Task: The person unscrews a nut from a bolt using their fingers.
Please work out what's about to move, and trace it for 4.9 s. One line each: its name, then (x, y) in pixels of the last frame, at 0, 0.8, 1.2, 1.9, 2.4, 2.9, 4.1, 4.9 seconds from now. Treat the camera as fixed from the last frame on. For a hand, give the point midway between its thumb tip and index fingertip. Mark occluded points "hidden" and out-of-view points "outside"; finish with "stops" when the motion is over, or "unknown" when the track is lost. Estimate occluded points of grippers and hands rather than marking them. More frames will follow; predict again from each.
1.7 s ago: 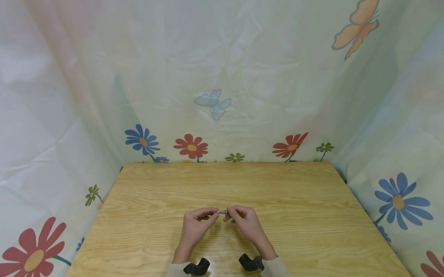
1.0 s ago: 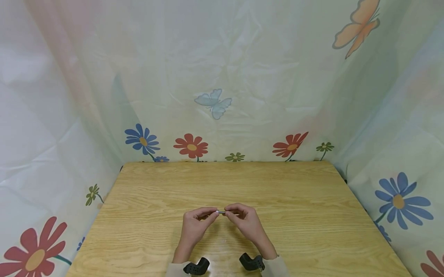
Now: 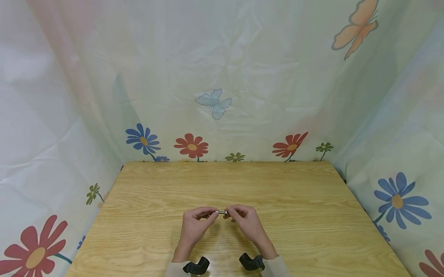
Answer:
right hand: (235, 209) (233, 212) (236, 208) (242, 206) (242, 210) (241, 213) (240, 219) (239, 219)

